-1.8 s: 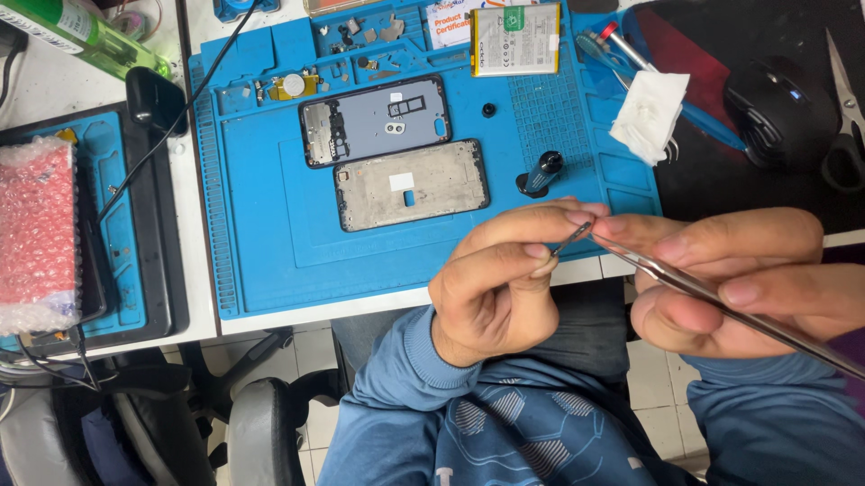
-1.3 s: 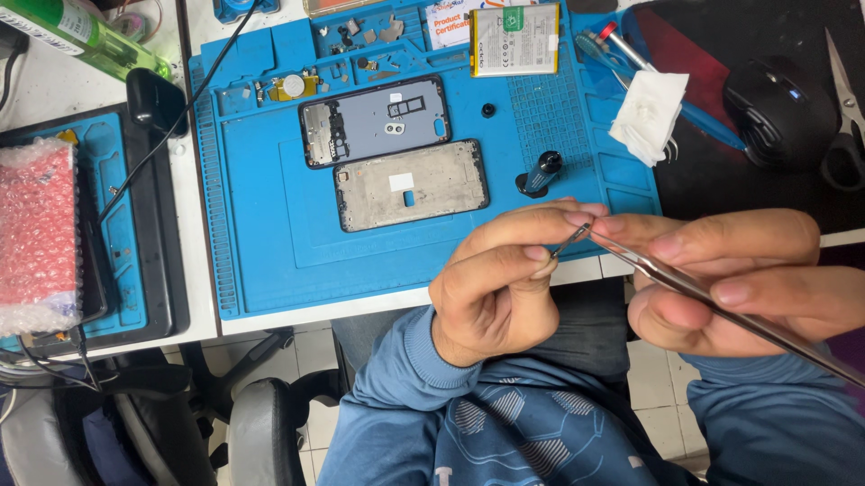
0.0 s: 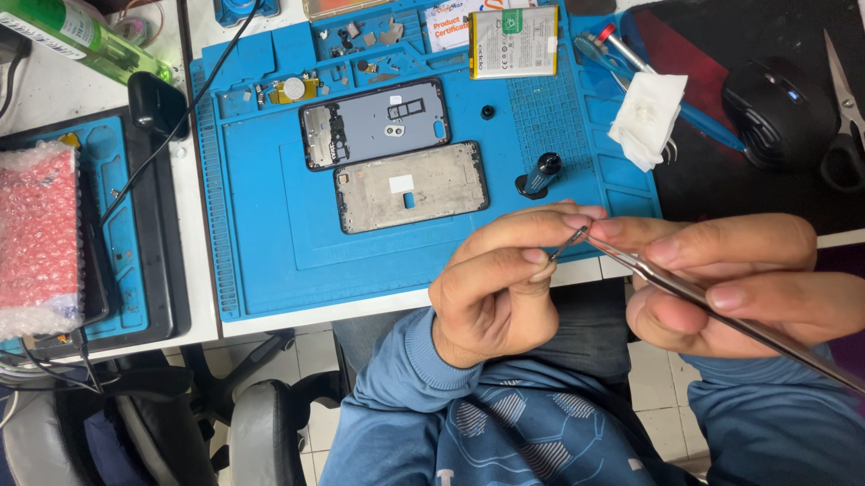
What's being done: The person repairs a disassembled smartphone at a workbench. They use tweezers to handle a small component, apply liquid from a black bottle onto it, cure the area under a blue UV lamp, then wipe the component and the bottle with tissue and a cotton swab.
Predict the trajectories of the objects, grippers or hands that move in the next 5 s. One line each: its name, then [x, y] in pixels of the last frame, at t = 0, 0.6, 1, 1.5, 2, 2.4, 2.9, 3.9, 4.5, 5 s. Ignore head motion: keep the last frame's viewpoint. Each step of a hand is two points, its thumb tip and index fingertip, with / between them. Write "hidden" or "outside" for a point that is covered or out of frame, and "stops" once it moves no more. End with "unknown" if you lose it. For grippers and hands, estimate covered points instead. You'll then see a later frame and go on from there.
small thin black phone component: [569, 243] [571, 241] [568, 253] [578, 247] [579, 247] [518, 219] [333, 178] [237, 224] [112, 430] [91, 466]
long straight metal tweezers: [723, 315] [733, 308] [768, 275] [760, 275] [761, 274] [777, 193] [698, 130] hidden hidden [611, 181]
left hand: [549, 258]/[533, 254] [549, 256]/[536, 249] [527, 264]/[528, 259] [540, 257]/[538, 261] [539, 257]/[537, 261] [481, 219]/[482, 228] [315, 189]/[318, 188] [229, 237]/[224, 234] [96, 438]/[89, 444] [78, 471]/[74, 477]
right hand: [649, 262]/[709, 252] [662, 255]/[705, 221] [756, 298]/[774, 229] [744, 286]/[754, 227] [742, 293]/[761, 241] [728, 207]/[760, 179] [667, 111]/[648, 99] [305, 190]/[269, 192] [64, 347]/[42, 360] outside

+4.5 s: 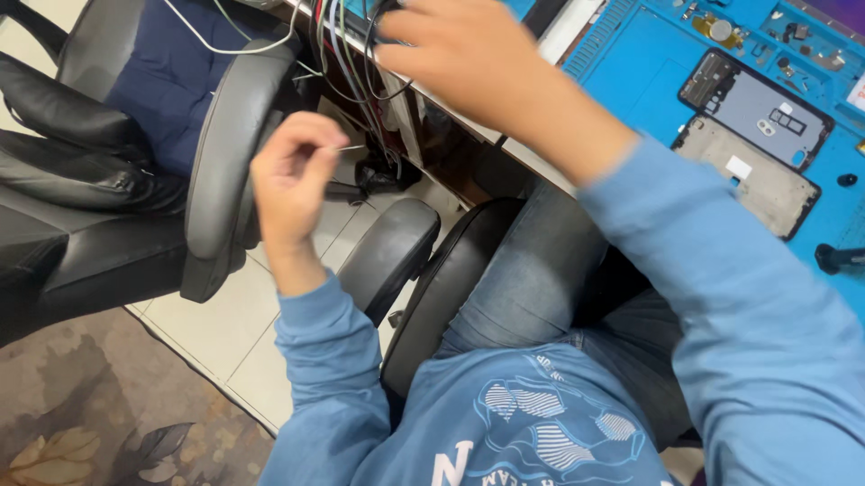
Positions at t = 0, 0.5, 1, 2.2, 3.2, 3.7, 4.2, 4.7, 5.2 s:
small thin black phone component: [350, 147] [310, 156] [288, 156] [563, 136] hidden hidden hidden [550, 158] [550, 153]
silver corded UV lamp: hidden hidden hidden [607, 90] [589, 122] [586, 119] stops
left hand: [337, 142]/[331, 141] [304, 151]/[294, 153] [283, 154]/[273, 155] [552, 138]/[549, 137] [542, 159]/[539, 149] [534, 163]/[530, 156] [542, 163]/[538, 152] stops
right hand: [410, 61]/[397, 55] [333, 0]/outside [298, 40]/[311, 27] [586, 77]/[617, 59] [562, 119]/[609, 90] [564, 137]/[603, 94] [567, 132]/[610, 93] [571, 129]/[616, 95] [581, 122]/[620, 90]

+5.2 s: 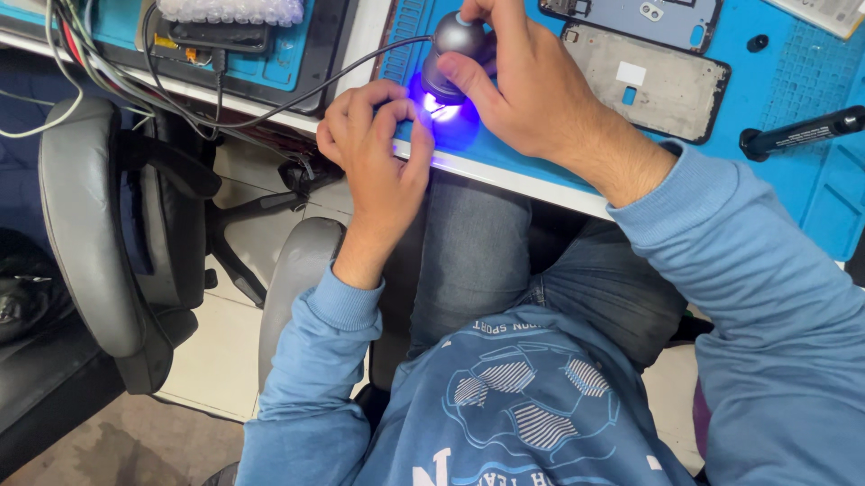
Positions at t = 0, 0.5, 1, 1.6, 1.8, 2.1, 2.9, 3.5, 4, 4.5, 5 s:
silver corded UV lamp: [454, 54] [450, 55] [441, 65] [433, 67] [434, 68] [445, 61] [456, 65] [455, 55] [450, 58] [443, 67] [423, 77]
left hand: [426, 122]/[416, 115] [426, 120]/[416, 113] [419, 125]/[409, 118] [415, 130]/[407, 123] [416, 130]/[407, 123] [421, 126]/[409, 118] [433, 127]/[422, 119] [431, 129]/[418, 117] [428, 127]/[417, 119] [417, 131]/[405, 122] [408, 129]/[397, 122]
right hand: [447, 67]/[475, 14] [438, 69]/[467, 24] [423, 77]/[447, 26] [416, 84]/[444, 30] [418, 82]/[445, 31] [429, 69]/[456, 25] [449, 77]/[474, 28] [449, 69]/[475, 19] [444, 77]/[469, 24] [431, 83]/[457, 29] [407, 101]/[428, 42]

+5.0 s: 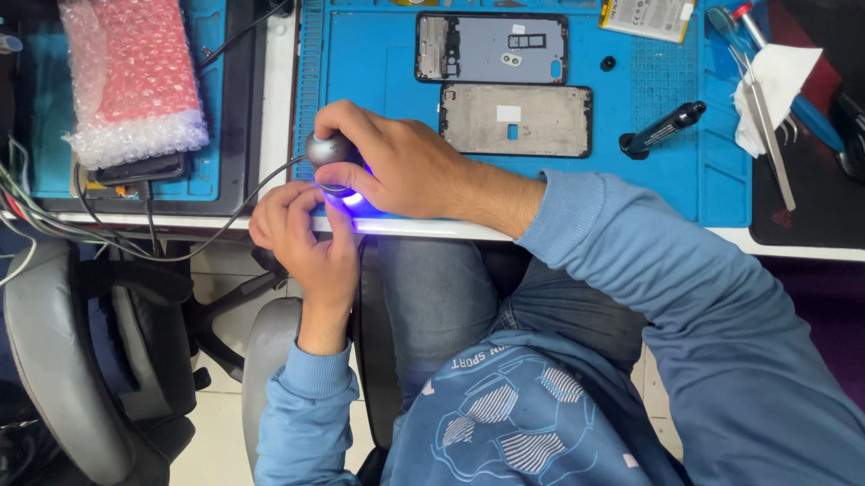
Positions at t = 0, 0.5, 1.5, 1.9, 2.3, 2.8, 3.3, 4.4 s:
silver corded UV lamp: [333, 158] [334, 154] [336, 147] [335, 152] [333, 157] [332, 157] [338, 147] [340, 142]
right hand: [324, 181]/[328, 129] [326, 171]/[331, 122] [338, 160]/[343, 112] [333, 167]/[333, 123] [327, 175]/[329, 127] [326, 177]/[330, 129] [337, 154]/[343, 111] [339, 153]/[342, 106]

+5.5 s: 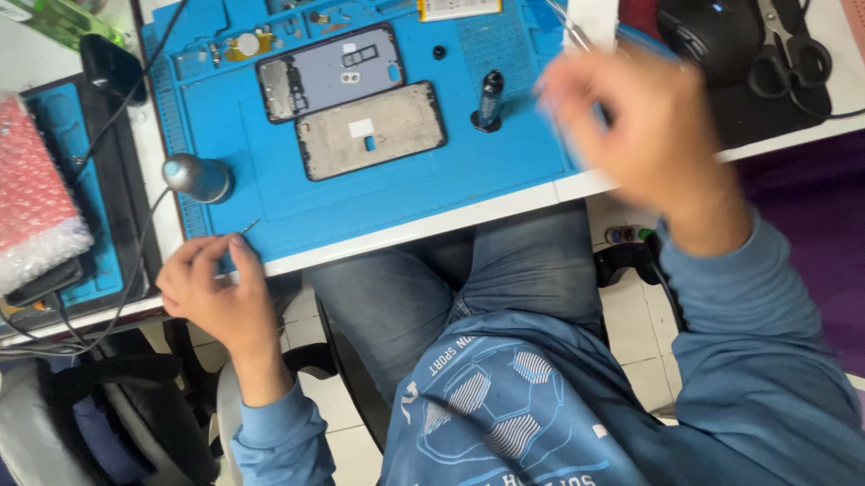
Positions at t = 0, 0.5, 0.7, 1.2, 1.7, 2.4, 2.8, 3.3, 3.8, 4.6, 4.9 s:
long straight metal tweezers: [578, 36] [622, 37] [691, 41] [726, 86] [738, 125] hidden hidden hidden [648, 37] stops
white tissue: [595, 23] [595, 23] [593, 24] [662, 36] [696, 76] [617, 31] [624, 43] [619, 80] [618, 58] [569, 112] [569, 129]
slim black syringe-style bottle: [489, 100] [489, 100] [489, 100] [489, 100] [489, 100] [489, 100] [489, 100] [489, 100] [493, 103] [536, 134] [539, 145]
left hand: [239, 244]/[233, 246] [520, 196]/[521, 172] [605, 82]/[616, 27] [643, 77]/[641, 33] [649, 99]/[653, 85] [651, 85]/[655, 49] [519, 213]/[549, 172] [389, 153]/[341, 98] [521, 113]/[503, 77] [543, 155]/[544, 104] [543, 165]/[547, 115]
right hand: [549, 103]/[550, 90] [629, 62]/[634, 35] [700, 60]/[703, 32] [724, 104]/[727, 74] [714, 130]/[714, 103] [657, 64]/[648, 35] [643, 86]/[638, 48] [542, 33]/[541, 12] [584, 54]/[589, 10] [607, 119]/[584, 81] [585, 143]/[577, 98]

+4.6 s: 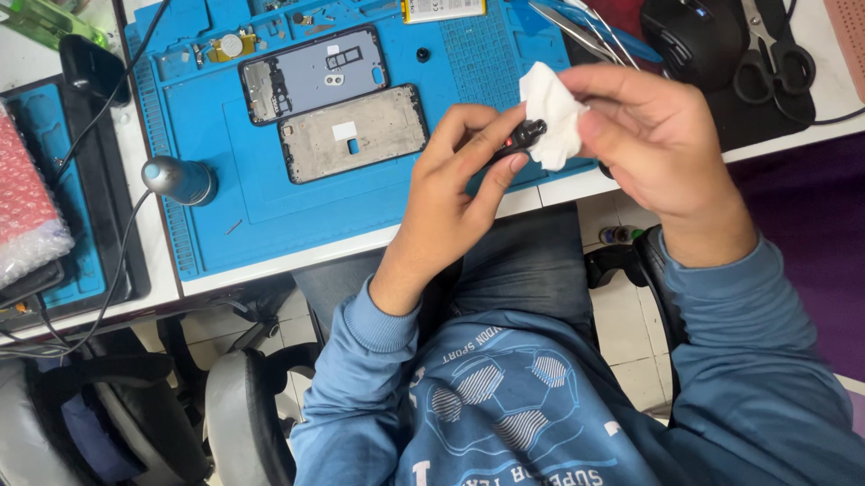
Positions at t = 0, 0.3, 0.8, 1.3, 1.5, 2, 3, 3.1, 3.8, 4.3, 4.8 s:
white tissue: [551, 116] [550, 134] [553, 124] [562, 179] [560, 134] [550, 178] [575, 150] [573, 149] [558, 192] [545, 176] [548, 162]
slim black syringe-style bottle: [514, 140] [517, 151] [504, 148] [507, 206] [518, 169] [500, 189] [498, 206] [500, 207] [517, 203] [505, 184] [500, 187]
left hand: [523, 161]/[523, 110] [524, 170]/[526, 121] [519, 157]/[537, 129] [528, 175]/[540, 174] [544, 173]/[531, 150] [528, 200]/[521, 179] [514, 223]/[495, 195] [514, 221]/[491, 200] [537, 224]/[513, 206] [519, 197]/[503, 188] [518, 192]/[511, 166]
right hand: [588, 124]/[566, 86] [566, 148]/[557, 103] [566, 118]/[563, 120] [567, 145]/[578, 153] [574, 110]/[579, 125] [563, 160]/[575, 162] [610, 144]/[622, 123] [609, 150]/[614, 138] [551, 202]/[574, 180] [546, 182]/[561, 167] [549, 171]/[555, 168]

